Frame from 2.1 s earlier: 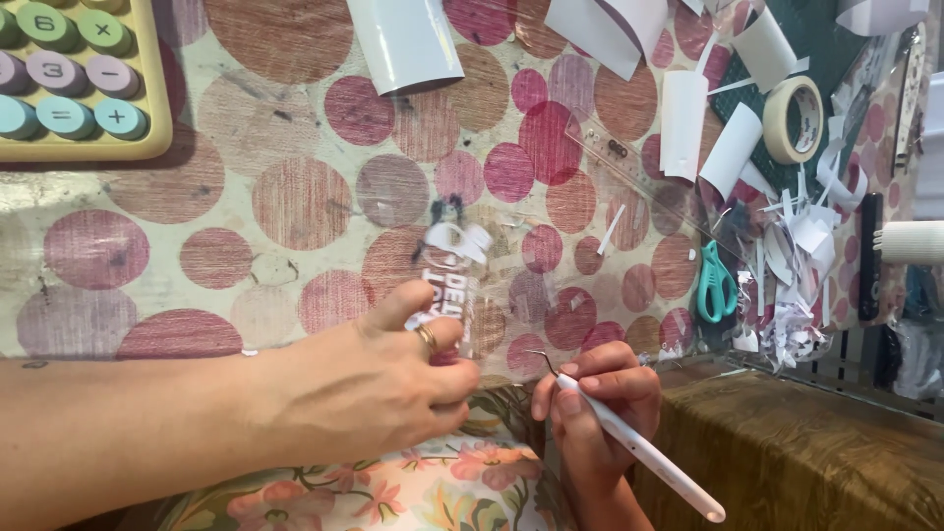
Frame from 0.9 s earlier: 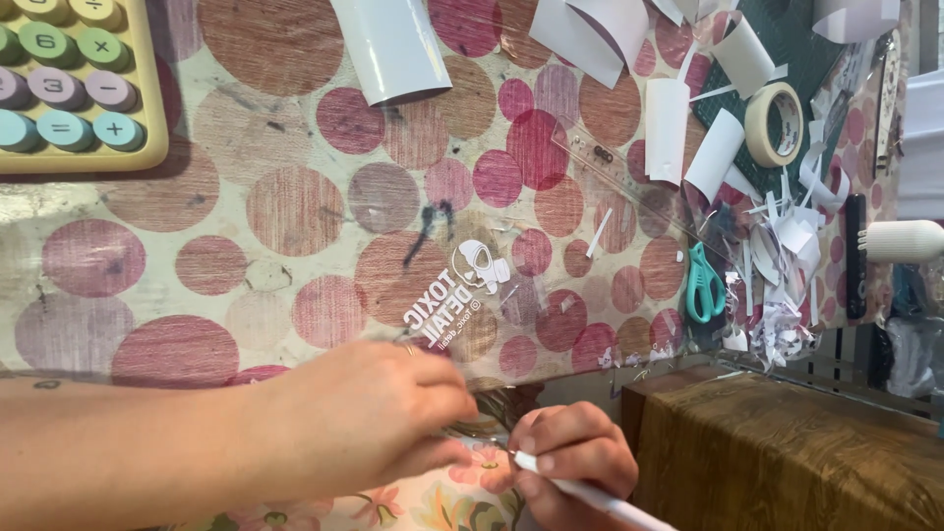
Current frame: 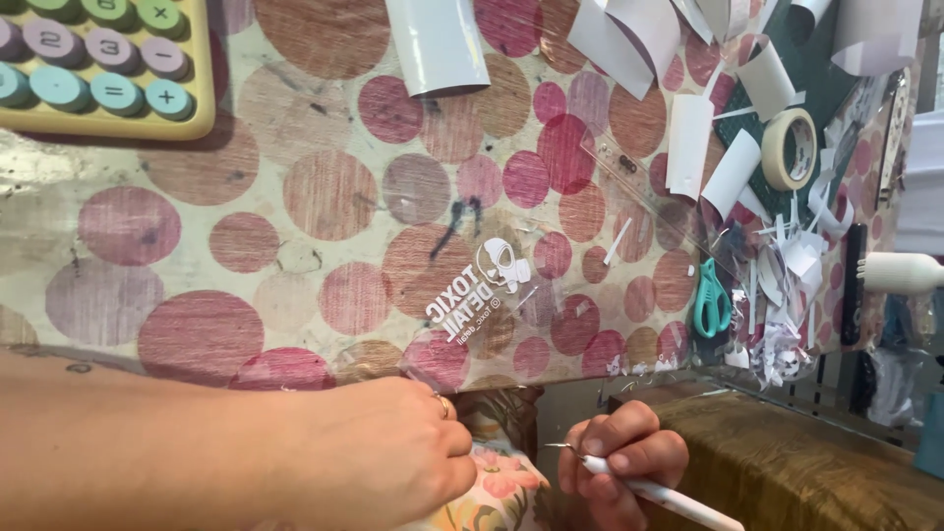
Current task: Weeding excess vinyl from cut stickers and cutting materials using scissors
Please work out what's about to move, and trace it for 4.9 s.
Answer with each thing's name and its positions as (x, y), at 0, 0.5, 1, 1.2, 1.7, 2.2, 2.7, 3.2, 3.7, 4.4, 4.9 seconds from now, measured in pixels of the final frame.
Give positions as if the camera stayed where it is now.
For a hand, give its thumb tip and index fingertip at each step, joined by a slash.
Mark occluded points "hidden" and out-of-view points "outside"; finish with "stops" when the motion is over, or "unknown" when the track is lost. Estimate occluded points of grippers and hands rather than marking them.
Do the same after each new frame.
clear decal with white Toxic Detail logo: (478, 289) (478, 289) (478, 289) (478, 289) (478, 289) (478, 289) (478, 289) (483, 286) (481, 297) (479, 293) (507, 307)
white weeding pick: (656, 494) (647, 499) (649, 499) (643, 501) (644, 501) (647, 502) (650, 506) (672, 506) (681, 337) (660, 305) (660, 305)
white rectangular backing paper: (689, 146) (689, 146) (689, 146) (689, 146) (689, 146) (689, 146) (689, 146) (689, 146) (689, 146) (697, 133) (659, 261)
left hand: (438, 486)/(431, 479) (437, 472)/(469, 471) (435, 474)/(450, 473) (448, 472)/(470, 469) (453, 466)/(458, 466) (415, 469)/(442, 467) (494, 519)/(441, 463) (460, 438)/(470, 441) (474, 449)/(475, 437) (460, 436)/(484, 428) (499, 449)/(502, 438)
right hand: (606, 477)/(618, 468) (596, 477)/(610, 468) (596, 475)/(611, 468) (596, 479)/(611, 469) (598, 479)/(612, 468) (596, 478)/(612, 469) (598, 479)/(616, 472) (614, 471)/(628, 466) (616, 364)/(641, 360) (701, 183)/(698, 163) (749, 229)/(742, 233)

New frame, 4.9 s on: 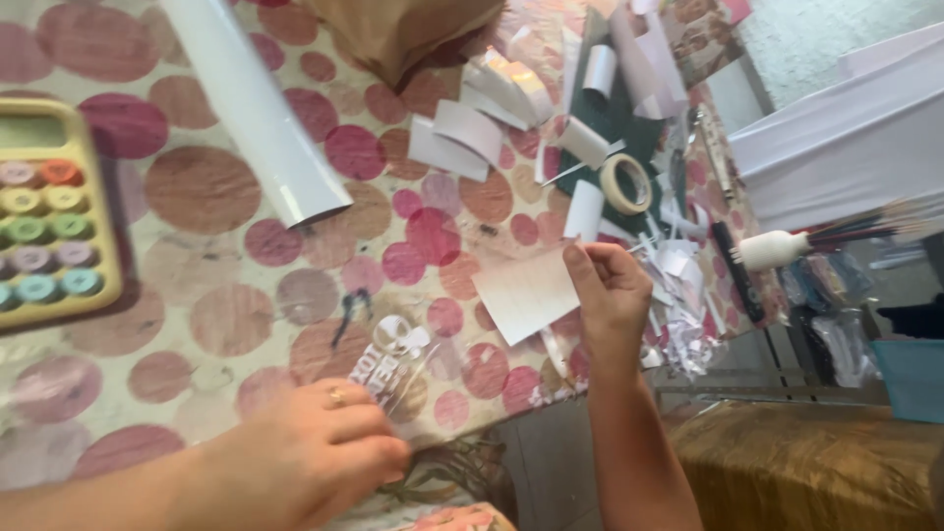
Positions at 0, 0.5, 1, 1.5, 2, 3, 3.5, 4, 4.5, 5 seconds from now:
white rectangular backing paper: (528, 294) (435, 364) (446, 342) (402, 366) (397, 361) (380, 358) (388, 339) (410, 358) (444, 380) (523, 358)
left hand: (387, 470)/(400, 467) (397, 513)/(406, 463) (370, 467)/(377, 442) (380, 523)/(385, 478) (369, 459)/(392, 396) (383, 462)/(394, 387) (370, 402)/(373, 381) (404, 408)/(425, 346) (442, 421)/(467, 390) (533, 403)/(554, 386)
right hand: (572, 250)/(573, 254) (458, 318)/(463, 294) (472, 305)/(469, 293) (421, 328)/(423, 312) (411, 329)/(413, 313) (387, 388)/(385, 312) (422, 370)/(403, 351) (438, 372)/(435, 346) (514, 329)/(505, 340) (542, 376)/(553, 361)

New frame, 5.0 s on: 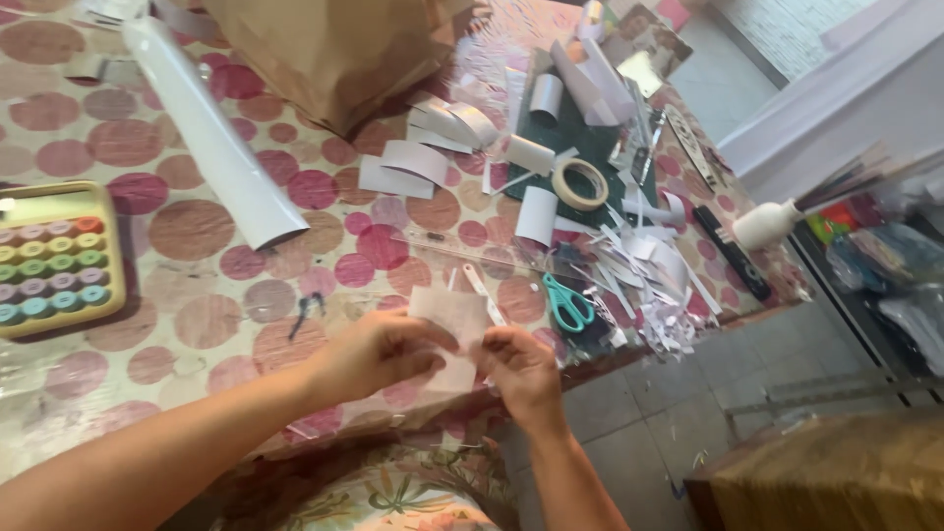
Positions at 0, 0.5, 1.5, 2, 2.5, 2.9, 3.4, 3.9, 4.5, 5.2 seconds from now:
white rectangular backing paper: (447, 336) (410, 297) (396, 287) (399, 290) (409, 305) (417, 316) (407, 324) (386, 342) (387, 355) (389, 359)
teal-handled scissors: (562, 296) (559, 292) (466, 384) (468, 381) (471, 379) (474, 375) (480, 343) (489, 393) stops
left hand: (437, 364)/(454, 347) (413, 336)/(424, 295) (401, 316)/(413, 273) (406, 318)/(417, 277) (415, 335)/(428, 293) (420, 346)/(435, 305) (410, 335)/(428, 329) (400, 355)/(418, 334) (399, 369)/(423, 349) (402, 373)/(426, 352)
right hand: (472, 354)/(481, 338) (570, 310)/(576, 306) (463, 416)/(454, 425) (467, 410)/(458, 423) (462, 405)/(462, 420) (454, 392)/(458, 406) (478, 369)/(467, 385) (493, 434)/(502, 435) (487, 423)/(500, 434) (495, 426)/(510, 432)

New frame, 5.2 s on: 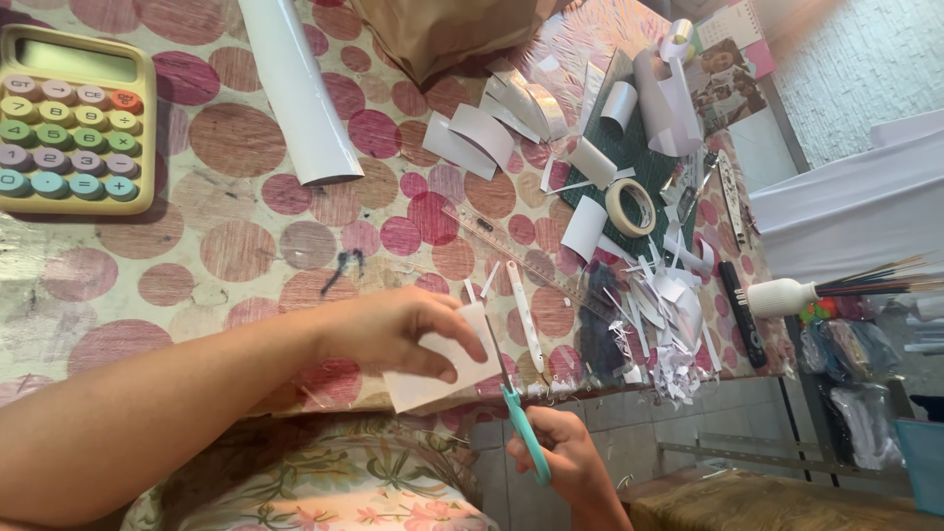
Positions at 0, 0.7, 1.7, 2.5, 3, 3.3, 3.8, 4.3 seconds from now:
white rectangular backing paper: (443, 360) (438, 372) (498, 297) (465, 271) (465, 282) (466, 283) (469, 300) (470, 314)
teal-handled scissors: (516, 409) (508, 401) (608, 323) (487, 397) (484, 391) (484, 392) (486, 386) (489, 382)
left hand: (455, 379)/(482, 362) (451, 394)/(480, 377) (479, 366)/(512, 316) (463, 307)/(482, 272) (465, 320)/(488, 272) (466, 319)/(491, 270) (469, 337)/(498, 288) (469, 351)/(497, 303)
right hand: (512, 444)/(526, 454) (499, 431)/(512, 441) (540, 304)/(573, 307) (476, 434)/(444, 428) (471, 419)/(451, 428) (470, 423)/(452, 430) (464, 411)/(457, 428) (459, 394)/(459, 410)

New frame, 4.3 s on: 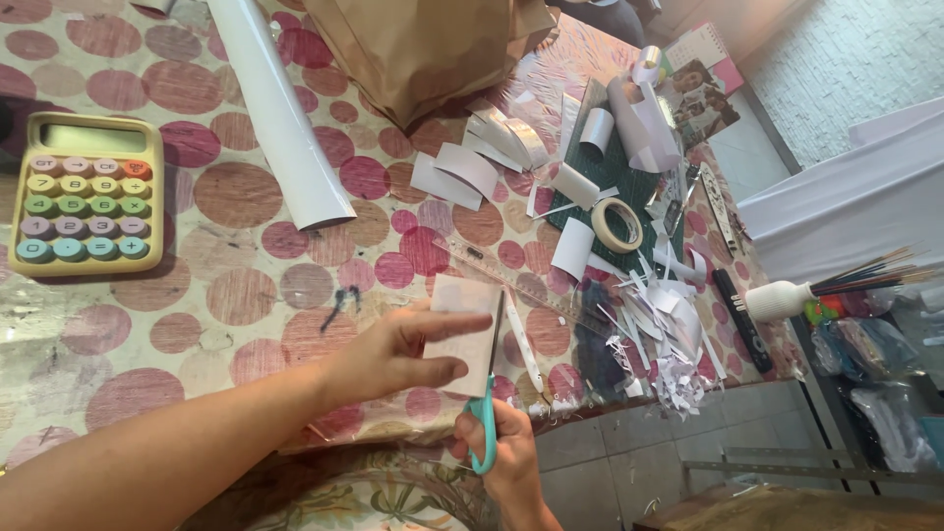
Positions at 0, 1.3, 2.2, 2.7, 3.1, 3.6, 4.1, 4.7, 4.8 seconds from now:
white rectangular backing paper: (460, 335) (445, 373) (439, 377) (446, 338) (461, 298) (528, 152) (516, 150) stops
teal-handled scissors: (487, 401) (514, 418) (538, 371) (560, 345) (566, 350) stops
left hand: (461, 370)/(485, 323) (449, 387)/(480, 370) (453, 383)/(481, 373) (448, 332)/(464, 316) (447, 321)/(465, 287) (451, 319)/(441, 334) (449, 329)/(453, 333) (428, 305)/(441, 288) (430, 293)/(437, 277)
right hand: (460, 416)/(461, 432) (505, 450)/(525, 457) (530, 399)/(526, 391) (571, 357)/(566, 356) (484, 316)/(480, 312) (554, 146)/(552, 142) (495, 180)/(497, 164) (517, 336)/(524, 322) (489, 341)/(496, 343)

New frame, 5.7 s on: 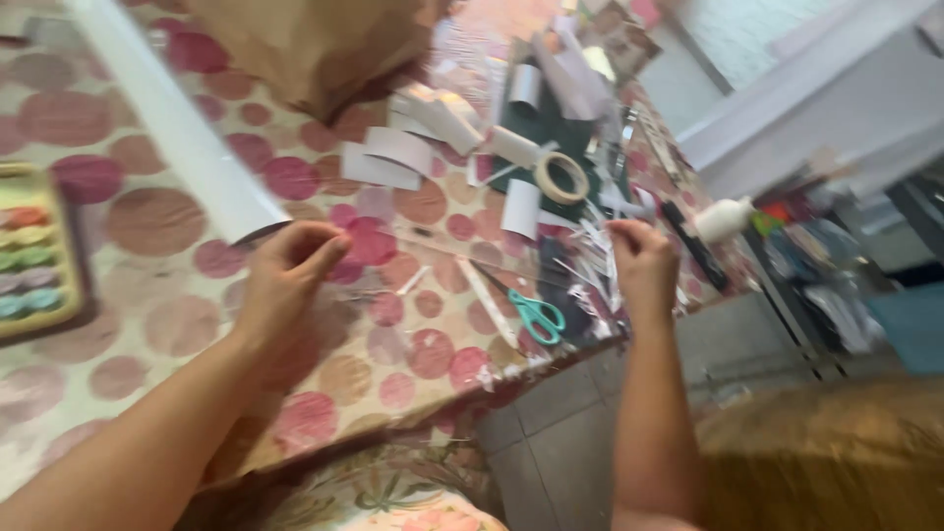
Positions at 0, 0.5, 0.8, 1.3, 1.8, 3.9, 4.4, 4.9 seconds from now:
left hand: (351, 238)/(346, 234) (350, 260)/(344, 244) (362, 263)/(357, 241) (367, 265)/(365, 252) (355, 275)/(371, 252) outside outside unknown
right hand: (613, 231)/(609, 224) (606, 252)/(608, 246) (494, 317)/(485, 303) (417, 300)/(420, 290) (433, 316)/(431, 299) unknown

